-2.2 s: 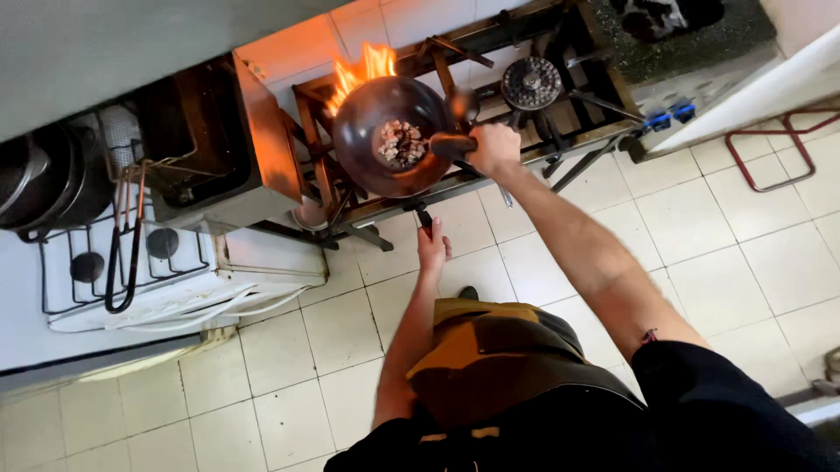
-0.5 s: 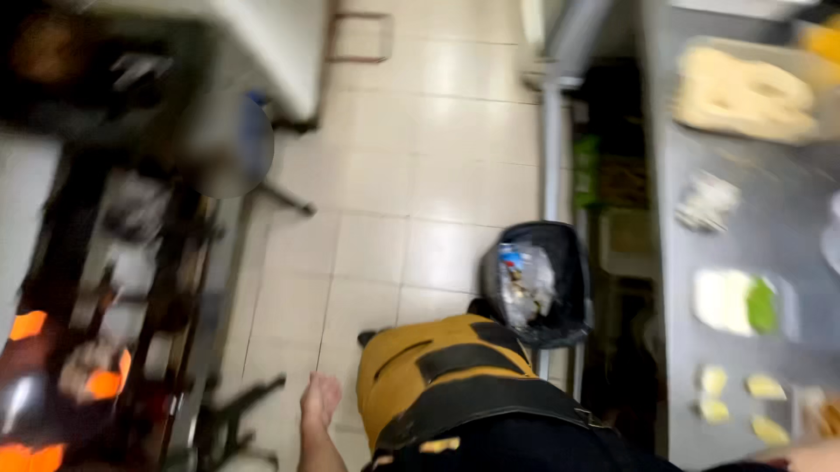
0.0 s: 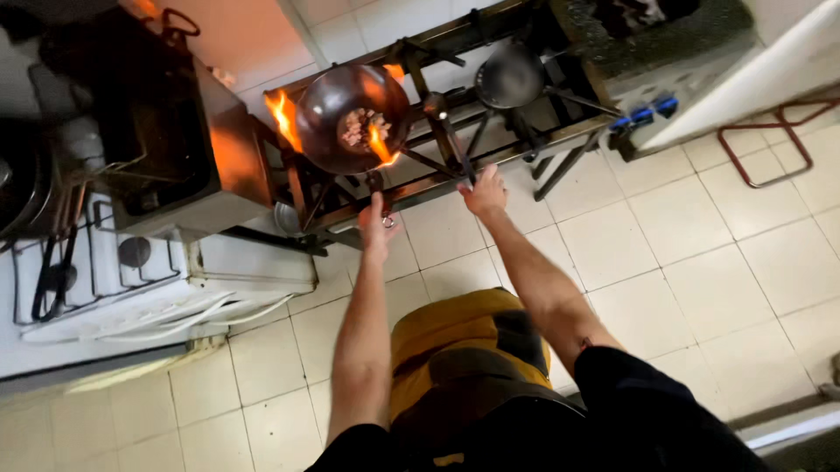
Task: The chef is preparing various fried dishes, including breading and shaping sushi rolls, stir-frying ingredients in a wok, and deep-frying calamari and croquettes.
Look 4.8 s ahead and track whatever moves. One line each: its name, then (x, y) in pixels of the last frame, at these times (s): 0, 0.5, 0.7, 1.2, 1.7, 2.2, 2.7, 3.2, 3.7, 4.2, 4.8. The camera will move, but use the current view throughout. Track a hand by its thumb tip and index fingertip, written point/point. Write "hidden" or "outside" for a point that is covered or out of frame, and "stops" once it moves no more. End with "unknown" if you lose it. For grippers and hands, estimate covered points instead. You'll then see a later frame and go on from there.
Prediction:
black wok: (352, 118) (346, 129) (362, 161) (359, 145) (360, 159) (377, 162) (357, 128) (372, 157) (322, 138) (345, 137) (345, 116)
long-handled metal ladle: (450, 142) (396, 170) (392, 166) (399, 189) (413, 172) (411, 171) (396, 174) (394, 169) (389, 176) (376, 169) (379, 180)
left hand: (371, 195)/(381, 206) (398, 202)/(388, 213) (414, 238)/(408, 249) (415, 225)/(413, 233) (418, 236)/(415, 243) (431, 232)/(427, 238) (423, 219)/(419, 225) (423, 248)/(418, 252) (389, 230)/(383, 237) (399, 240)/(394, 248) (394, 224)/(389, 230)
right hand: (458, 188)/(484, 178) (420, 182)/(406, 176) (416, 187)/(399, 173) (427, 202)/(417, 196) (454, 188)/(458, 194) (442, 180)/(448, 182) (414, 203)/(418, 204) (409, 195)/(417, 195) (412, 202)/(420, 203) (392, 187)/(399, 190) (404, 200)/(408, 199)

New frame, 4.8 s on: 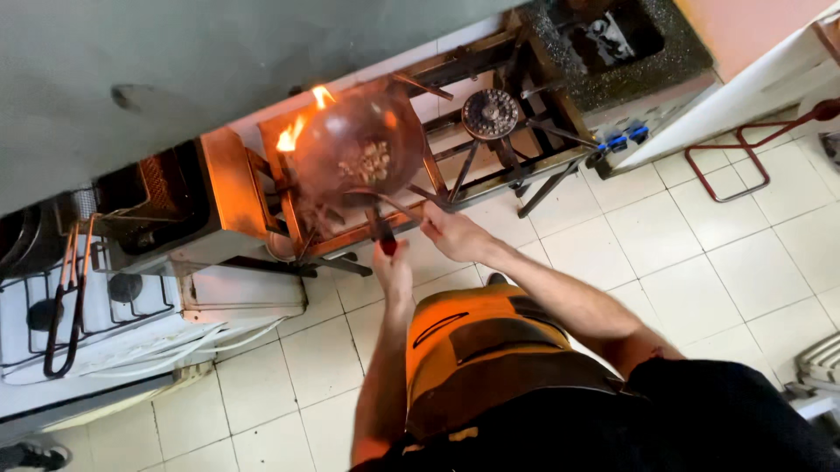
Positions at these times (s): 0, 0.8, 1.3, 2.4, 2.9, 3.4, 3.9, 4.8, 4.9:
black wok: (361, 144) (350, 125) (367, 131) (398, 141) (428, 123) (457, 106) (485, 90) stops
long-handled metal ladle: (398, 207) (410, 180) (394, 177) (445, 157) (484, 149) stops
steel bowl lined with paper: hidden hidden hidden hidden outside outside (688, 135) (679, 104) (663, 100)
wire fryer basket: hidden hidden hidden outside outside outside outside (596, 8) (599, 17)
batch of fried calamari rings: hidden hidden hidden outside outside outside outside (594, 29) (598, 36)
left hand: (406, 246)/(401, 251) (402, 232)/(390, 231) (409, 237)/(403, 238) (397, 227)/(392, 228) (511, 217)/(507, 223) outside/(803, 105) (678, 154)/(634, 168) (654, 120)/(633, 134) (644, 115)/(613, 135)
right hand: (422, 225)/(425, 224) (431, 214)/(435, 208) (415, 205)/(412, 200) (465, 200)/(463, 195) outside outside outside (710, 56)/(724, 60) (716, 61)/(728, 66)

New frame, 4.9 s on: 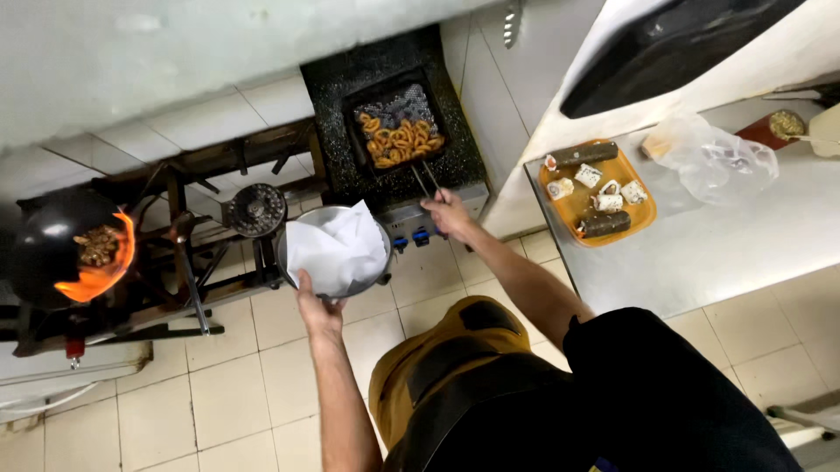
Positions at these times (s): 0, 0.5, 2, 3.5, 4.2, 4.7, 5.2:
steel bowl lined with paper: (333, 250) (355, 173) (268, 281) outside outside stops
wire fryer basket: (396, 123) (348, 88) (370, 72) hidden hidden hidden hidden
batch of fried calamari rings: (400, 139) (370, 88) (273, 276) outside outside stops
left hand: (299, 269)/(301, 275) (297, 190)/(319, 200) (243, 331)/(249, 292) outside outside outside outside
right hand: (424, 204)/(437, 209) (449, 219)/(464, 224) (400, 113)/(405, 116) outside outside outside outside

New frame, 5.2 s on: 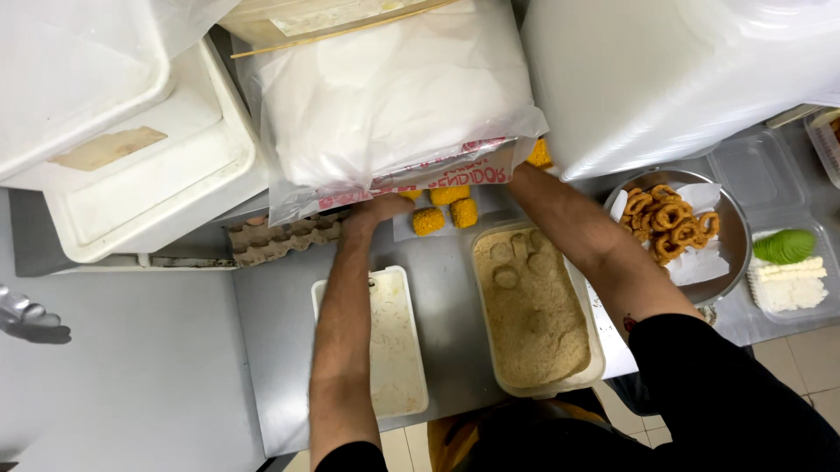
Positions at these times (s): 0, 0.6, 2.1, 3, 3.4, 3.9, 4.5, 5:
yellow breaded croquette: hidden (388, 377) outside outside stops
yellow breaded croquette: hidden (380, 263) outside outside stops
yellow breaded croquette: (428, 220) (428, 220) (428, 220) (428, 220) (428, 220) (428, 220) (414, 196) (415, 198)
pair of yellow breaded croquettes: (457, 202) (457, 202) (457, 202) (457, 202) (457, 202) (457, 202) (436, 182) (423, 175)
left hand: (410, 203)/(395, 195) (409, 389)/(378, 365) outside outside outside (655, 468)/(672, 437) (425, 218)/(402, 175) (419, 205)/(411, 170)
right hand: (470, 181)/(469, 159) (396, 302)/(369, 272) outside outside outside outside (443, 204)/(444, 156) (408, 192)/(427, 166)

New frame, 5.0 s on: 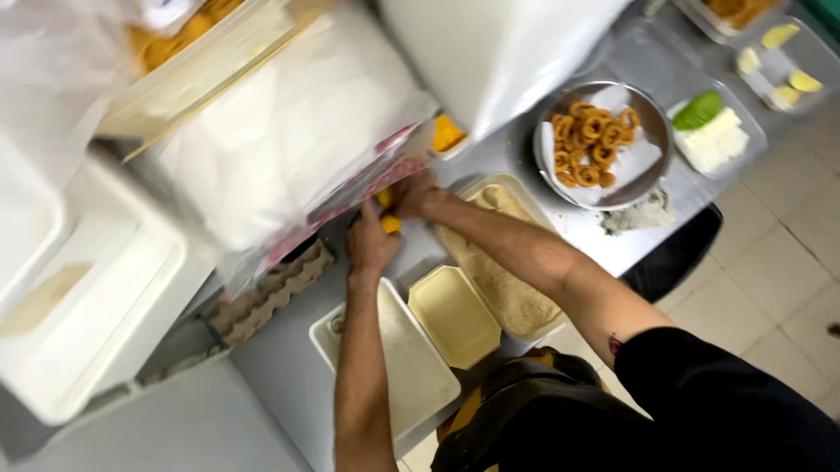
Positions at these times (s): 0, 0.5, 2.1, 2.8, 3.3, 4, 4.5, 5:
yellow breaded croquette: (390, 224) (392, 229) outside outside hidden hidden hidden hidden
pair of yellow breaded croquettes: (386, 198) (415, 196) outside outside hidden hidden hidden hidden
crumb-coated sushi roll piece: hidden hidden hidden hidden hidden (516, 200) (551, 203) (578, 216)
left hand: (397, 230)/(374, 199) (397, 238)/(358, 192) outside outside outside (542, 226)/(523, 215) (555, 196)/(521, 190) (578, 220)/(563, 211)
right hand: (380, 221)/(386, 188) (410, 202)/(399, 171) outside outside outside (524, 209)/(507, 189) (547, 216)/(537, 191) (587, 242)/(572, 215)

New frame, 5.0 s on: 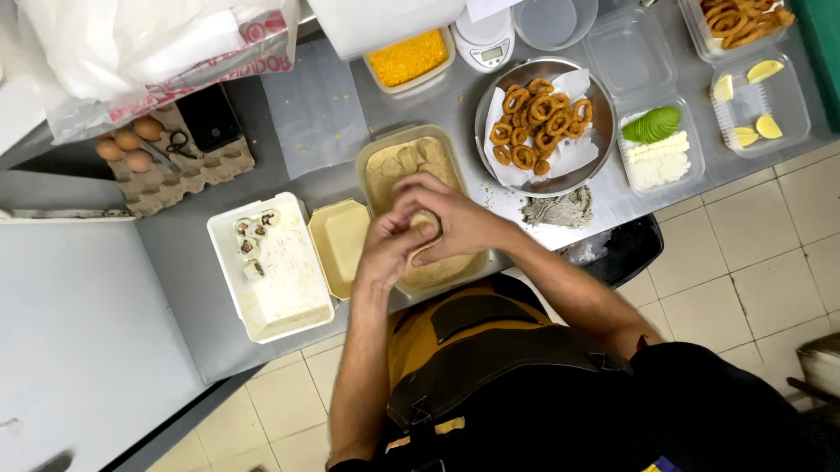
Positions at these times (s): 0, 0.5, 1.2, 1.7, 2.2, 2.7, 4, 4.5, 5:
crumb-coated sushi roll piece: (424, 226) (424, 219) (435, 235) (443, 241) (430, 251) (419, 254) (417, 217) (423, 226) (431, 239)
crumb-coated sushi roll piece: hidden (429, 171) (429, 171) (429, 171) (429, 171) (429, 171) (429, 171) (429, 171) (413, 168)
left hand: (430, 230)/(425, 216) (415, 221)/(417, 195) (437, 232)/(436, 220) (444, 244)/(443, 227) (427, 243)/(428, 228) (428, 254)/(426, 237) (421, 209)/(421, 198) (418, 223)/(425, 213) (439, 250)/(438, 229)
right hand: (414, 253)/(407, 224) (439, 250)/(431, 226) (419, 252)/(420, 237) (427, 270)/(421, 249) (417, 281)/(402, 253) (407, 276)/(406, 259) (402, 239)/(386, 213) (409, 256)/(410, 232) (399, 170)/(406, 166)

